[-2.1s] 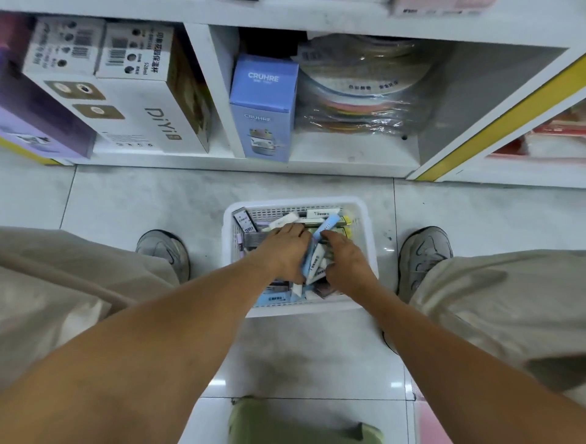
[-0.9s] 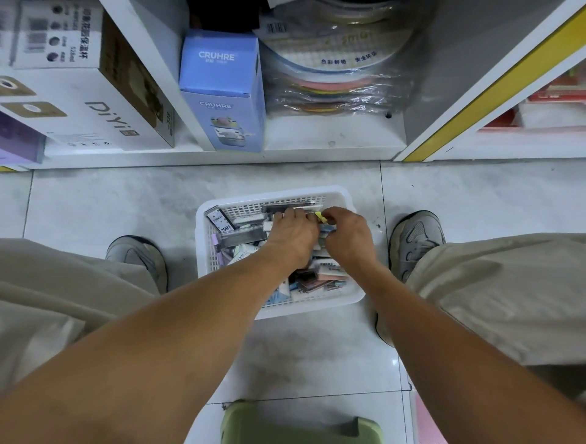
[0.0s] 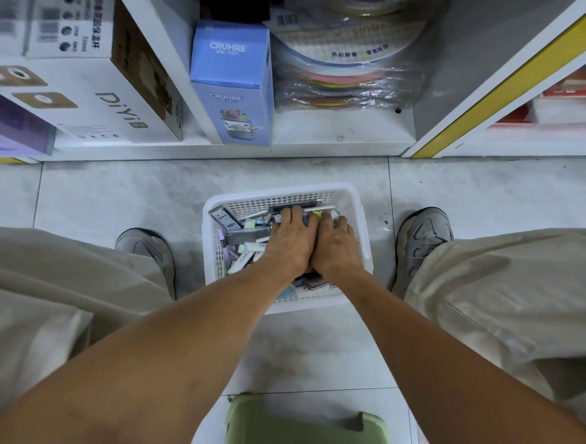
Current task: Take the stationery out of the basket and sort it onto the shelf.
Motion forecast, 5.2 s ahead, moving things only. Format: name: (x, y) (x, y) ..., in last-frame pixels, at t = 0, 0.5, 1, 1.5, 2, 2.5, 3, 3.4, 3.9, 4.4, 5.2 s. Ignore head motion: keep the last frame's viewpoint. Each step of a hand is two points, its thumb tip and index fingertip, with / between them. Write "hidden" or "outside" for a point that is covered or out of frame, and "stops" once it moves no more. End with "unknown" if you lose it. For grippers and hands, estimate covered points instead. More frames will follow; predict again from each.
bunch of mixed pencil lead cases: hidden hidden hidden (301, 243) (297, 237) (283, 227) (172, 108) hidden outside outside hidden
yellow-capped lead case: hidden hidden hidden hidden hidden (299, 191) outside hidden outside outside outside
yellow-capped lead case: hidden hidden hidden hidden hidden (289, 226) (215, 96) hidden outside outside outside
small white lead case: hidden hidden hidden hidden hidden hidden (111, 97) hidden outside outside outside
left hand: (307, 261)/(311, 216) (284, 265)/(294, 225) (286, 264)/(298, 222) (281, 267)/(299, 227) (286, 256)/(293, 216) (285, 246)/(311, 207) (209, 113)/(247, 73) unknown
right hand: (312, 250)/(326, 216) (297, 259)/(307, 222) (330, 251)/(321, 222) (320, 255)/(314, 230) (330, 243)/(335, 205) (324, 210)/(315, 192) outside unknown

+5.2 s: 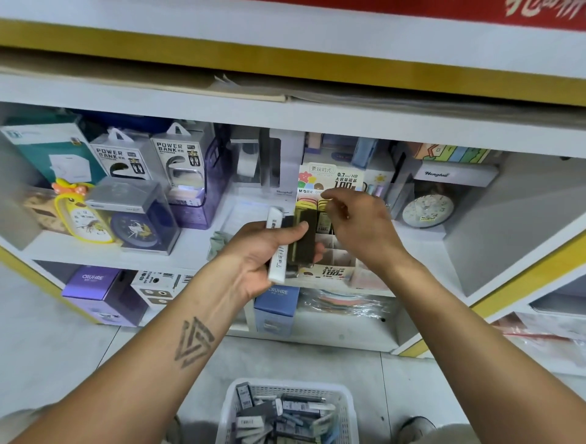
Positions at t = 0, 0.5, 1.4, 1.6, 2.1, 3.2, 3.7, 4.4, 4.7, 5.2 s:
bunch of mixed pencil lead cases: (290, 244) (270, 244) (289, 240) (287, 239) (285, 239) (188, 230) (194, 239) (191, 243) (203, 243) (197, 241)
yellow-capped lead case: (305, 233) (335, 226) (332, 215) (330, 219) hidden hidden (316, 219) stops
small white lead case: (277, 260) (268, 254) (298, 253) (297, 252) (300, 252) (258, 238) (245, 238) (235, 244) hidden hidden
small white lead case: (274, 220) (255, 220) (286, 223) (284, 221) (288, 220) (191, 203) (199, 216) (200, 219) (225, 229) (249, 227)
left hand: (313, 233)/(312, 236) (295, 226)/(289, 230) (307, 238)/(310, 240) (305, 237)/(308, 238) (310, 234)/(308, 231) (202, 212)/(200, 201) (213, 222)/(209, 217) (210, 226)/(212, 222) (225, 240)/(228, 228) (209, 227)/(211, 226)
right hand: (328, 207)/(320, 200) (342, 210)/(350, 207) (338, 199)/(340, 194) (339, 209)/(338, 209) (306, 232)/(304, 228) (277, 229)/(264, 225) (253, 232)/(247, 221) (245, 239)/(234, 233) (238, 207)/(230, 204) (258, 213)/(250, 205)

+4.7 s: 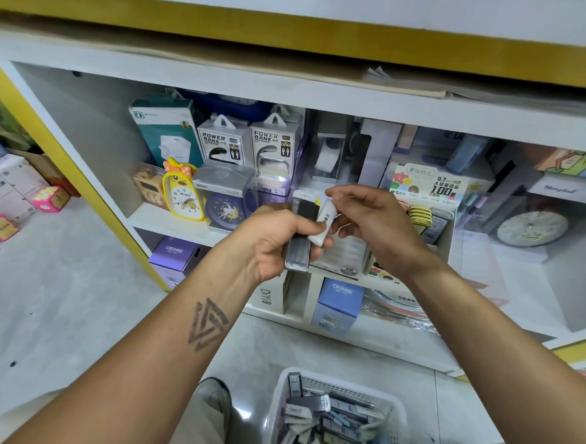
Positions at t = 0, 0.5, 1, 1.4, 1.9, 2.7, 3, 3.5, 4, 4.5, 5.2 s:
bunch of mixed pencil lead cases: (301, 233) (294, 231) (289, 233) (284, 231) (281, 230) (270, 222) (276, 226) (267, 225) (267, 227) (301, 225) hidden
small white lead case: (323, 222) (341, 224) (328, 230) (327, 231) (322, 234) hidden hidden hidden hidden hidden hidden
small pale green lead case: hidden hidden (307, 217) (303, 217) (299, 218) (312, 226) (321, 236) (310, 217) (304, 224) hidden hidden
grey-capped lead case: hidden hidden hidden hidden hidden hidden hidden hidden hidden (311, 222) (458, 222)
yellow-capped lead case: hidden hidden hidden hidden hidden hidden hidden hidden hidden (299, 223) (375, 243)
left hand: (325, 234)/(325, 222) (307, 219)/(308, 218) (305, 220)/(308, 220) (299, 218)/(303, 219) (296, 220)/(303, 219) (299, 216)/(286, 209) (301, 207)/(295, 206) (266, 205)/(281, 206) (265, 205)/(278, 206) (321, 219)/(322, 216) (387, 226)/(395, 229)
right hand: (336, 202)/(326, 198) (351, 210)/(343, 201) (336, 224)/(333, 219) (336, 222)/(334, 220) (336, 221)/(324, 213) (321, 230)/(322, 221) (316, 230)/(312, 201) (320, 214)/(317, 205) (313, 219)/(310, 215) (326, 194)/(324, 200) (479, 208)/(475, 196)

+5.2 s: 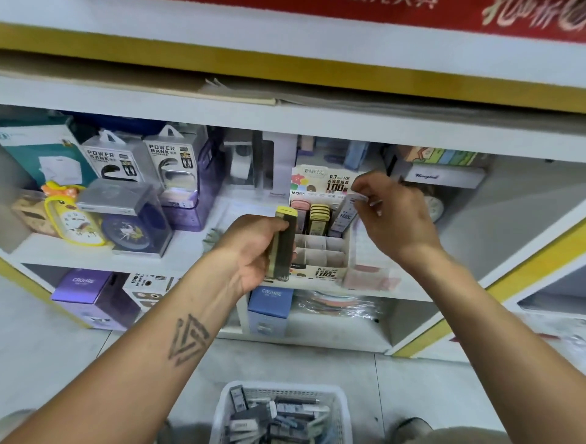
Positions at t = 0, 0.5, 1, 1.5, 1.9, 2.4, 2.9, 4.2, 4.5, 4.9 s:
grey-capped lead case: (345, 214) (339, 223) hidden hidden hidden hidden (337, 226) hidden hidden hidden
yellow-capped lead case: (282, 244) (304, 245) (306, 252) (328, 226) (321, 232) (317, 232) stops
left hand: (284, 226)/(292, 228) (305, 232)/(312, 229) (310, 239)/(329, 230) (297, 242)/(302, 234) (290, 258)/(294, 242) (294, 260)/(300, 249) (258, 402)/(252, 405) outside/(292, 426) outside/(284, 424) outside/(285, 427)
right hand: (359, 200)/(354, 189) (348, 213)/(343, 210) (323, 217)/(312, 208) (343, 205)/(341, 199) (330, 220)/(327, 215) (333, 220)/(320, 214) (324, 404)/(316, 406) outside outside outside

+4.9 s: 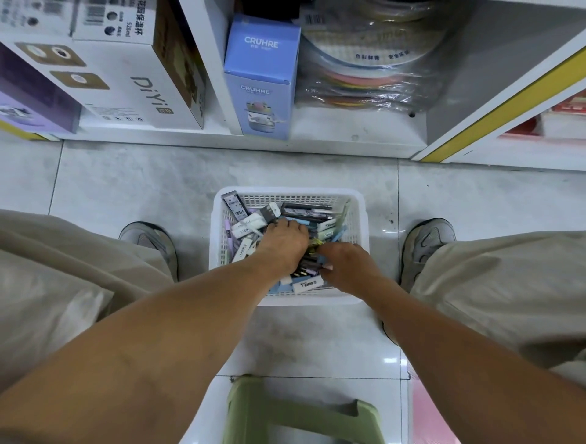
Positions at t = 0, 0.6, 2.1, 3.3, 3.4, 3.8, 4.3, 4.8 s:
bunch of yellow and pink lead cases: (309, 249) (289, 209) (279, 231) hidden hidden hidden outside hidden
small white lead case: hidden hidden (327, 242) outside hidden outside outside hidden
left hand: (286, 251)/(295, 229) (286, 230)/(286, 217) (290, 250)/(289, 231) unknown
right hand: (322, 266)/(321, 254) (319, 239)/(321, 236) (321, 234)/(323, 235) unknown

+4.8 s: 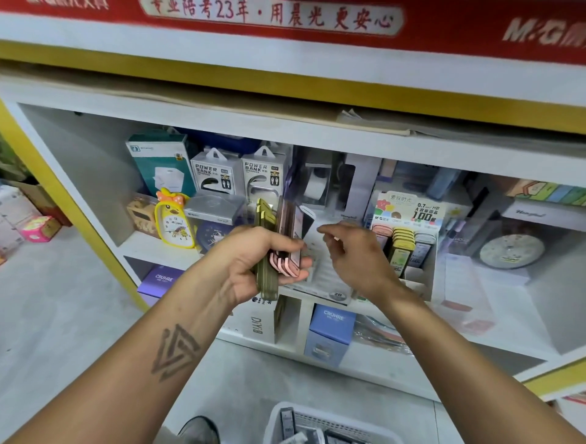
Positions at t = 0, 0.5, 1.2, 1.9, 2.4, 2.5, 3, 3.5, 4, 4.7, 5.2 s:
bunch of yellow and pink lead cases: (277, 249) (358, 265) (379, 260) (382, 262) (375, 257) (371, 255) (341, 247) (340, 254) (341, 253) (343, 255) (336, 252)
grey-capped lead case: (305, 220) (405, 250) (434, 256) (429, 251) (431, 253) (431, 254) (432, 257) hidden hidden hidden hidden
pink-capped lead case: (295, 245) (379, 261) (398, 253) (403, 256) (395, 240) (392, 238) (419, 242) (396, 246) (383, 240) (387, 239) (387, 239)
pink-capped lead case: hidden hidden hidden hidden hidden hidden (356, 236) (353, 242) (357, 242) (405, 226) (398, 249)
left hand: (305, 253)/(308, 250) (378, 277)/(389, 272) (407, 264)/(405, 260) (410, 271)/(414, 265) (408, 253)/(403, 250) (403, 252)/(399, 249) (367, 236)/(370, 238) (367, 238)/(369, 243) (362, 243)/(367, 245) (365, 247)/(364, 246) (355, 246)/(359, 246)
right hand: (333, 236)/(321, 228) (428, 230)/(425, 226) (449, 240)/(451, 241) (446, 241)/(440, 237) (397, 259)/(395, 250) (396, 263)/(396, 250) (432, 232)/(433, 217) (411, 230)/(400, 218) (403, 228)/(393, 225) (410, 228)/(402, 220) (400, 247)/(406, 233)

